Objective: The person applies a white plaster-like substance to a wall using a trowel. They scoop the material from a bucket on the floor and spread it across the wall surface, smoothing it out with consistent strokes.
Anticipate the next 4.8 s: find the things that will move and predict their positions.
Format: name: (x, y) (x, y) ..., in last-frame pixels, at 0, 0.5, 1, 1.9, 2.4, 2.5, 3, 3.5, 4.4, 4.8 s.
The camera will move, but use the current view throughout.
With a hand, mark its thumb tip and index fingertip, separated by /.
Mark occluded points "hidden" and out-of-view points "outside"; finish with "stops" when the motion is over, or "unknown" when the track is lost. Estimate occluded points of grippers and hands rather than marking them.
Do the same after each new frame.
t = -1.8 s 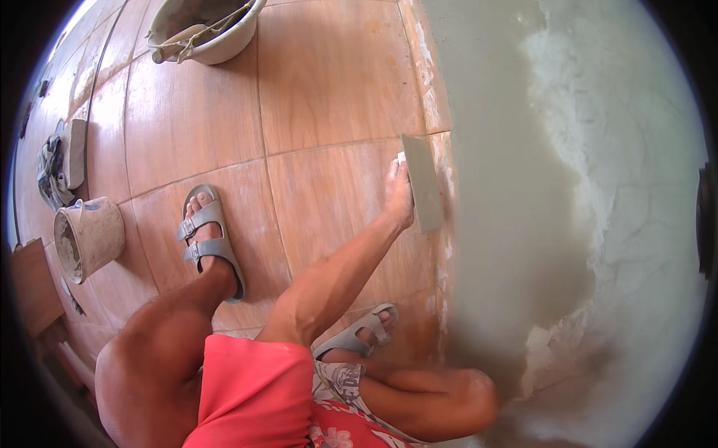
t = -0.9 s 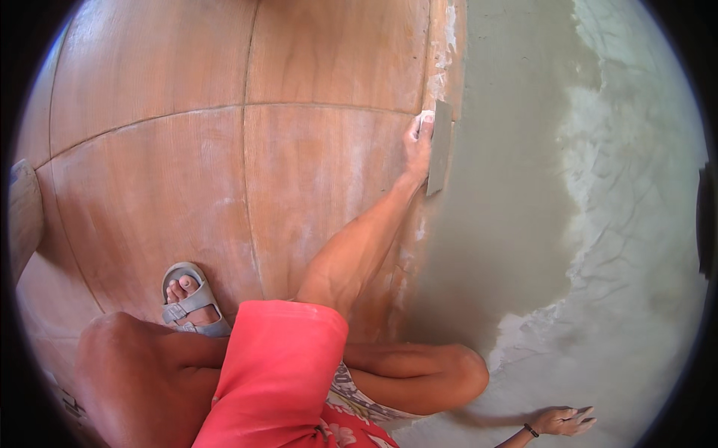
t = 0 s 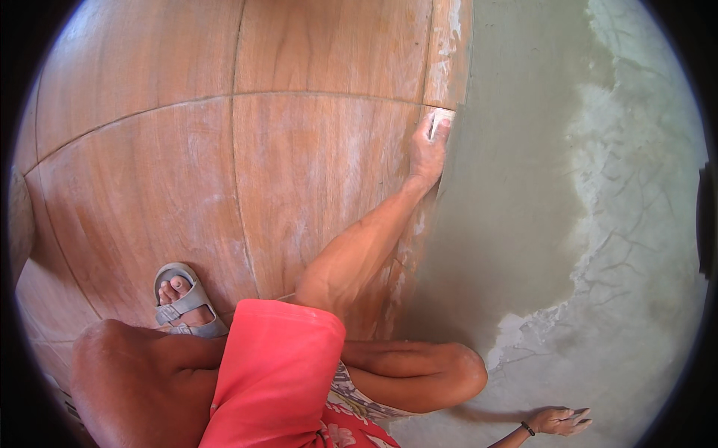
rectangular plastering trowel with white-stained handle: (443, 128) (442, 142) (412, 209) (482, 157) (502, 259) (497, 209) (489, 276) (495, 270) (538, 177) (463, 276)
left hand: (446, 119)/(441, 115) (444, 138)/(441, 131) (414, 203)/(413, 194) (483, 145)/(460, 123) (495, 268)/(487, 234) (499, 213)/(482, 178) (488, 276)/(481, 245) (493, 269)/(487, 240) (540, 175)/(521, 153) (457, 272)/(451, 243)

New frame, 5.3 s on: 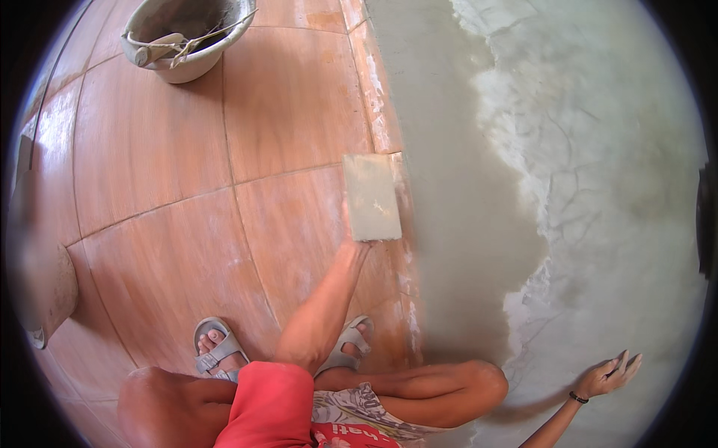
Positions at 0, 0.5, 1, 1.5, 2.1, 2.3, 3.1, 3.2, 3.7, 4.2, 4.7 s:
rectangular plastering trowel with white-stained handle: (371, 197) (269, 125) (300, 141) (394, 249) (403, 283) (414, 289) (411, 288) (405, 277) (406, 244) (410, 244) (409, 288)
left hand: (356, 185)/(373, 175) (253, 129)/(258, 117) (281, 134)/(282, 125) (384, 235)/(389, 228) (395, 275)/(402, 272) (404, 278)/(408, 276) (401, 277)/(407, 274) (391, 264)/(400, 260) (392, 228)/(401, 226) (403, 234)/(406, 233) (400, 270)/(405, 268)

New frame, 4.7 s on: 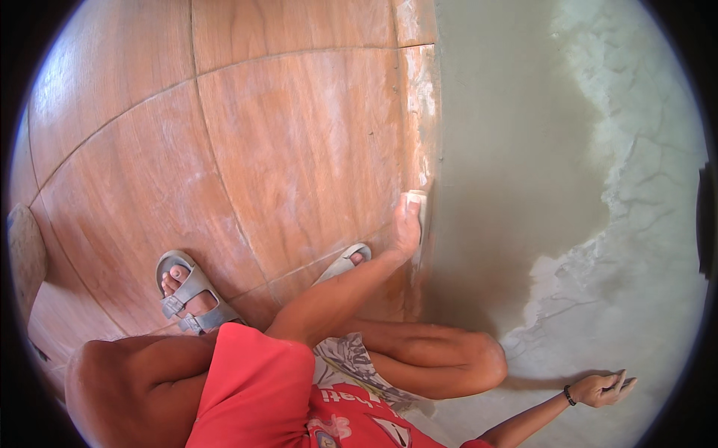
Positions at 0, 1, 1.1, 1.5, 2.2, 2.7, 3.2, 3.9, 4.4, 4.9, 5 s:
rectangular plastering trowel with white-stained handle: (421, 217) (435, 130) (434, 137) (430, 187) (425, 119) (532, 186) (498, 121) (406, 124) (344, 77) (255, 7) (253, 7)
left hand: (413, 194)/(418, 191) (420, 105)/(427, 110) (420, 110)/(428, 114) (416, 159)/(425, 160) (412, 100)/(419, 103) (518, 178)/(497, 165) (497, 124)/(474, 119) (399, 98)/(425, 98) (326, 62)/(346, 53) (235, 12)/(232, 7) (229, 11)/(234, 1)
right hand: (622, 379)/(627, 372) (621, 379)/(626, 373) (621, 378)/(626, 373) (621, 379)/(626, 373) (621, 378)/(626, 371) (621, 379)/(626, 372) (620, 378)/(626, 372) (616, 375)/(623, 369) (618, 373)/(624, 368) (606, 357)/(619, 360) (604, 360)/(615, 363)

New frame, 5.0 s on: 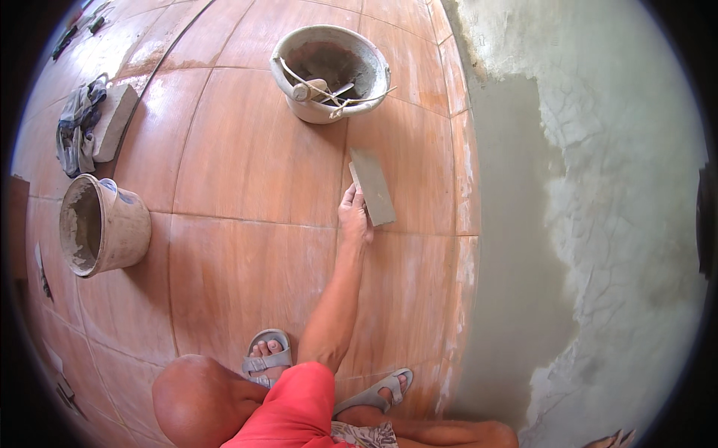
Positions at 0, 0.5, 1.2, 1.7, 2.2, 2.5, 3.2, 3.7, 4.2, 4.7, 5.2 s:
rectangular plastering trowel with white-stained handle: (370, 188) (342, 181) (340, 189) stops
left hand: (360, 189)/(362, 180) (333, 190)/(333, 183) (500, 250)/(495, 247) (396, 258)/(379, 240) (224, 407)/(205, 410) (230, 406)/(216, 402) unknown
right hand: (610, 440)/(623, 437) (607, 439)/(621, 437) (573, 385)/(587, 380) (398, 315)/(397, 300) (329, 350)/(325, 339) (350, 361)/(347, 353) (563, 260)/(556, 255) unknown

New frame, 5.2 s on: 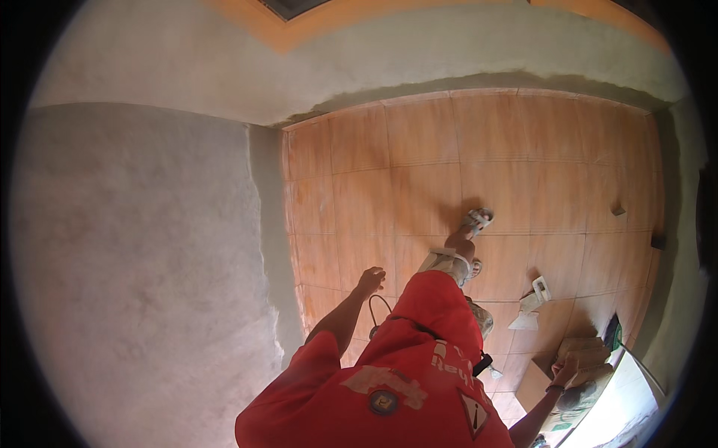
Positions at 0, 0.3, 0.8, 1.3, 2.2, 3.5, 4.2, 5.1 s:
small brownish plastering float: (618, 211) (618, 211) (618, 211) (618, 211) (605, 190) (557, 374) (462, 397) (332, 294)
left hand: (384, 271)/(383, 269) (400, 227)/(399, 224) (523, 142)/(517, 140) (626, 205)/(620, 201) (604, 198)/(600, 190) (567, 360)/(568, 355) (463, 413)/(464, 406) (334, 318)/(342, 318)
right hand: (571, 355)/(567, 361) (541, 331)/(540, 327) (520, 340)/(516, 338) (598, 320)/(594, 323) (609, 253)/(609, 240) (557, 374)/(545, 378) (453, 391)/(461, 393) (317, 296)/(325, 306)

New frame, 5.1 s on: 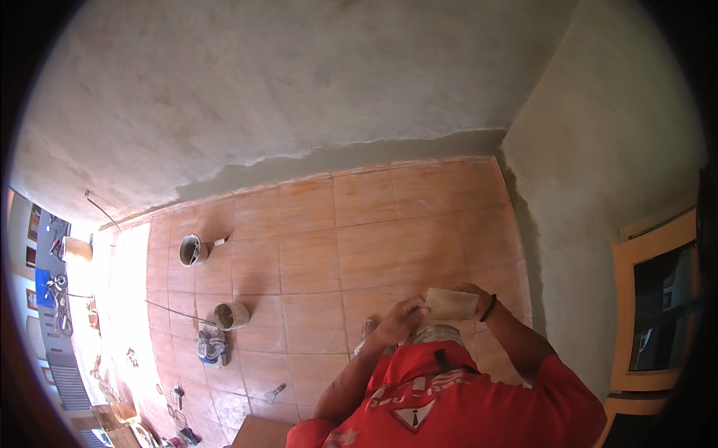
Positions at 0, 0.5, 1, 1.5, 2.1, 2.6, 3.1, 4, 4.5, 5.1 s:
gray mortar bucket with rope handle and scoop: (193, 250) (193, 250) (193, 250) (193, 250) (193, 250) (193, 250) (193, 250) (193, 253) (189, 238) (269, 182)
small brownish plastering float: (451, 304) (475, 256) (475, 264) (408, 199) (339, 195) (271, 162) (237, 165) (244, 200) (272, 242) (360, 338)
left hand: (426, 310)/(423, 316) (386, 261)/(385, 264) (324, 290)/(322, 292) (310, 337)/(316, 343) (231, 307)/(238, 310) (228, 293)/(235, 297) (212, 266)/(216, 268) (206, 254)/(207, 254) (194, 244)/(195, 244) (249, 178)/(253, 179)
right hand: (450, 289)/(434, 295) (484, 247)/(472, 247) (478, 263)/(482, 258) (420, 200)/(422, 195) (355, 200)/(360, 192) (296, 164)/(300, 158) (265, 165)/(273, 159) (252, 198)/(264, 198) (270, 243)/(285, 236) (356, 334)/(369, 333)

